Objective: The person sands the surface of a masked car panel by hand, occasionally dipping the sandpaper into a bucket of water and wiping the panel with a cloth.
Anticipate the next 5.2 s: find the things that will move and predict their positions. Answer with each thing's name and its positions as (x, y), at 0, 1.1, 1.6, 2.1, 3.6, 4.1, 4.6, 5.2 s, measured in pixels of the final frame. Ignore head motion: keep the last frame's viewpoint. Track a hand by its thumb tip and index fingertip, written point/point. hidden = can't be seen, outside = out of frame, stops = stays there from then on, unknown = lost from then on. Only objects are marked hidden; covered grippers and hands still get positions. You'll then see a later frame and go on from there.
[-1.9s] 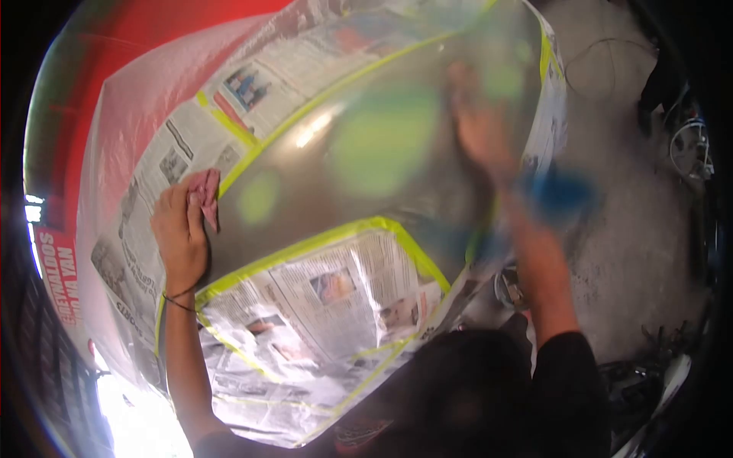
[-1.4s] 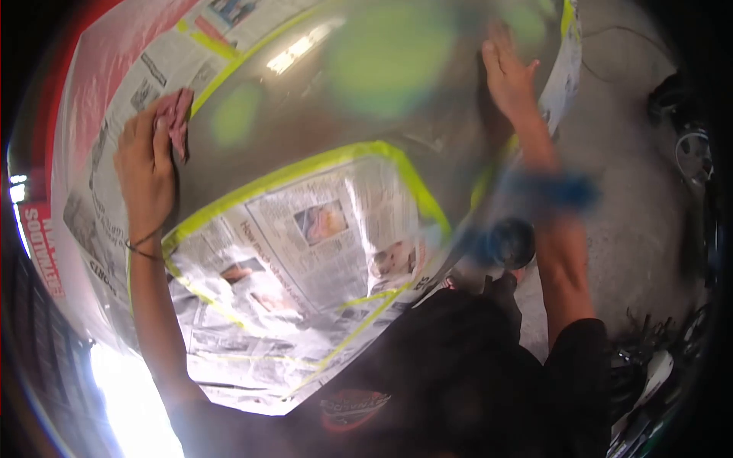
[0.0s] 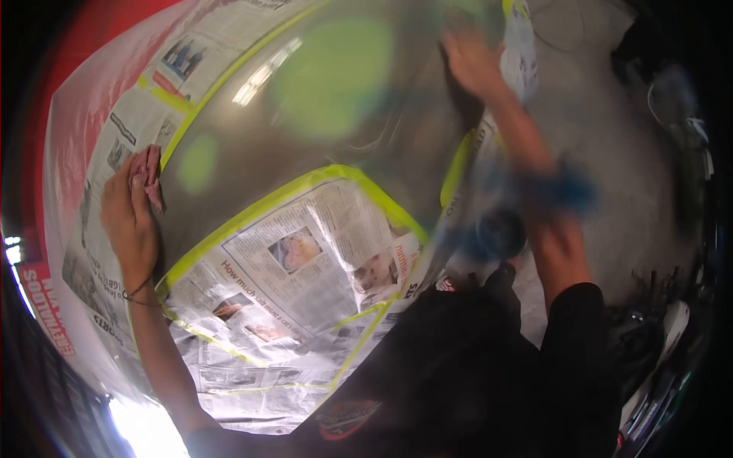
pink cloth: (148, 173) (149, 196) (150, 205) (157, 200) (173, 172) (177, 163) (180, 152) (154, 133)
dark sandpaper piece: hidden (484, 30) (469, 6) outside outside hidden hidden (313, 41)
left hand: (137, 177)/(135, 156) (131, 168)/(136, 149) (132, 165)/(135, 149) (132, 173)/(131, 153) (132, 181)/(126, 158) (131, 182)/(128, 165) (133, 184)/(130, 173) (117, 187)/(112, 167)
right hand: (445, 49)/(451, 26) (474, 58)/(476, 32) (467, 40)/(463, 9) (426, 21)/outside (368, 24)/(373, 0) (321, 74)/(317, 35) (325, 68)/(331, 33) (312, 99)/(302, 52)

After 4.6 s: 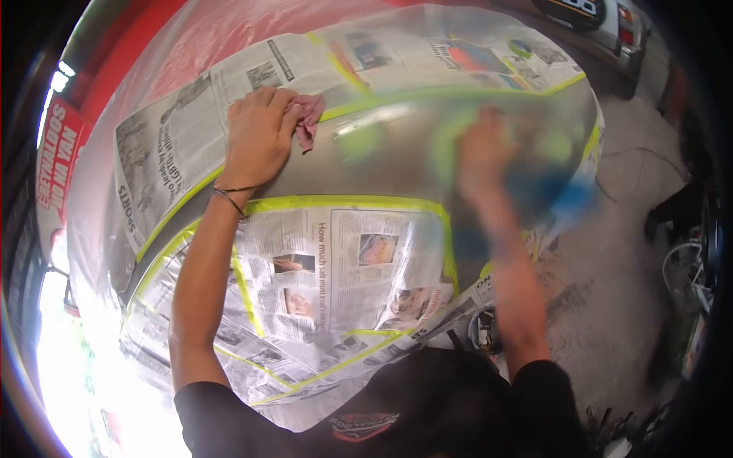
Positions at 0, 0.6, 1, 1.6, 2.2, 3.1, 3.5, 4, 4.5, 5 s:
pink cloth: (307, 116) (298, 88) (276, 92) stops
dark sandpaper piece: hidden (477, 117) (441, 126) (438, 173) (372, 158) (447, 167) (461, 140) (437, 125) (496, 143) (537, 160)
left hand: (297, 109)/(296, 100) (292, 101)/(293, 82) (377, 367)/(359, 358) (169, 267)/(148, 221) (247, 121)/(252, 85) (272, 105)/(265, 78) (274, 105)/(265, 78) (273, 106)/(266, 79) (273, 106)/(270, 79) (283, 101)/(278, 76)
right hand: (465, 136)/(480, 114) (453, 153)/(464, 118) (437, 167)/(435, 124) (450, 211)/(426, 194) (401, 205)/(372, 182) (433, 219)/(429, 181) (423, 177)/(445, 139) (404, 164)/(422, 119) (503, 191)/(526, 172) (532, 187)/(551, 174)

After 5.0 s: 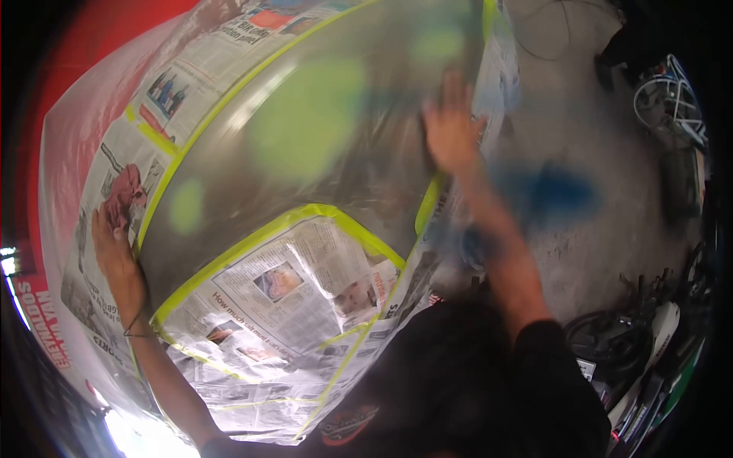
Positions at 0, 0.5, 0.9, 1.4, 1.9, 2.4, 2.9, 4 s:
dark sandpaper piece: (408, 75) (463, 67) (460, 50) (456, 30) (452, 12) outside outside (322, 42)
left hand: (116, 225)/(104, 200) (117, 229)/(100, 205) (116, 225)/(97, 202) (114, 227)/(95, 205) (113, 224)/(95, 201) (114, 226)/(100, 214) (109, 241)/(97, 240) (113, 229)/(97, 225)
right hand: (427, 106)/(445, 77) (438, 93)/(458, 66) (454, 51)/(470, 29) (445, 9)/outside (430, 39)/(443, 14) (430, 25)/(435, 0) (429, 3)/outside (337, 95)/(311, 50)

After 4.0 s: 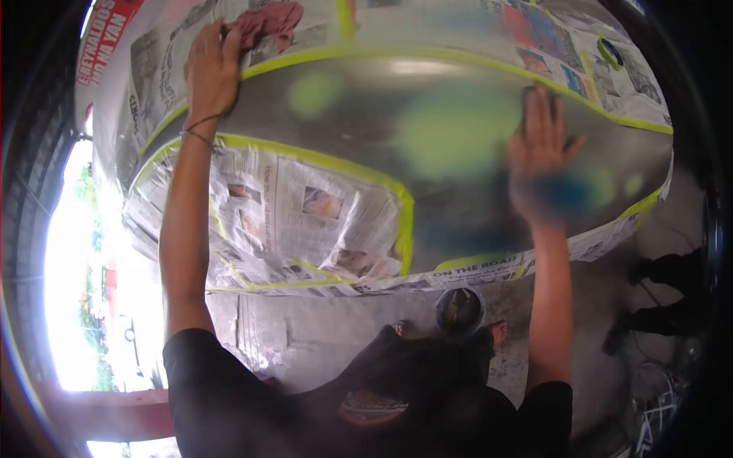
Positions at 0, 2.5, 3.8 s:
dark sandpaper piece: (538, 102) (439, 236) (439, 220)
left hand: (236, 41)/(222, 23) (237, 36)/(214, 28) (231, 40)/(208, 30)
right hand: (503, 142)/(526, 97) (431, 264)/(420, 233) (433, 247)/(421, 216)

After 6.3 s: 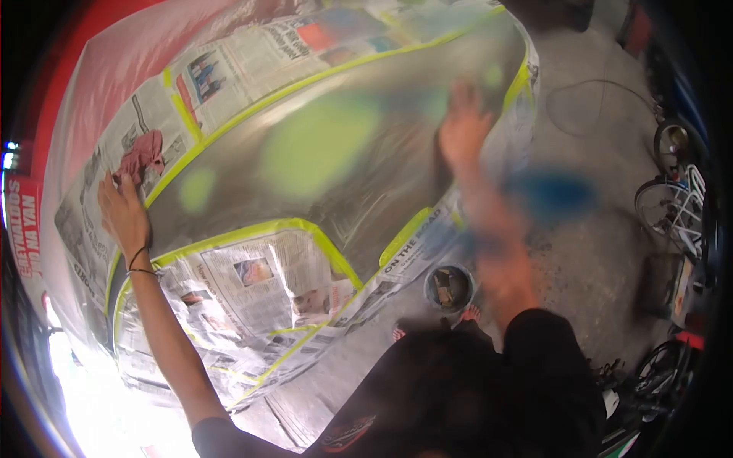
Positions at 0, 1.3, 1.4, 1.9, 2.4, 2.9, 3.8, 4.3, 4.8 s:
dark sandpaper piece: (463, 95) outside outside outside outside (504, 423) (510, 288) (455, 316) (482, 320)
left hand: (126, 177)/(107, 171) outside outside outside outside (455, 440)/(450, 436) (495, 293)/(490, 304) (469, 322)/(432, 340) (484, 341)/(474, 329)
right hand: (451, 115)/(452, 83) outside/(499, 452) outside outside outside (510, 431)/(516, 414) (519, 277)/(516, 271) (455, 310)/(449, 301) (478, 323)/(467, 313)

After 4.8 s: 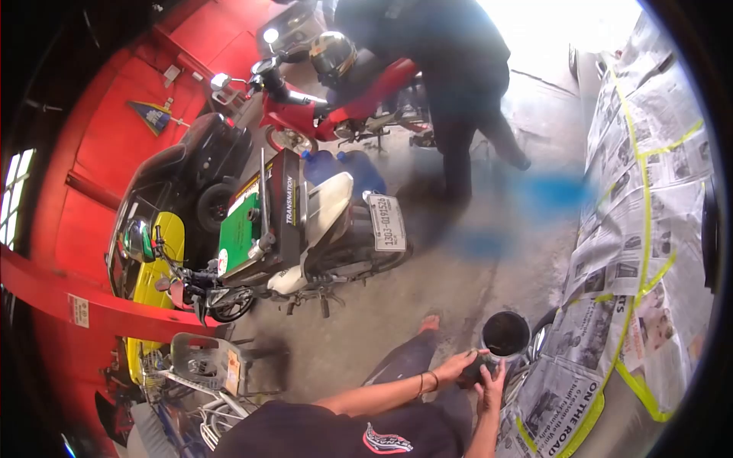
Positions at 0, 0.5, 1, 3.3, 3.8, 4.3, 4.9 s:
dark sandpaper piece: (483, 366) (506, 352) hidden hidden hidden hidden hidden
left hand: (475, 351)/(487, 352) (420, 357)/(422, 345) (420, 348)/(426, 338) unknown
right hand: (488, 366)/(498, 361) (501, 353)/(498, 352) (498, 337)/(509, 329) unknown

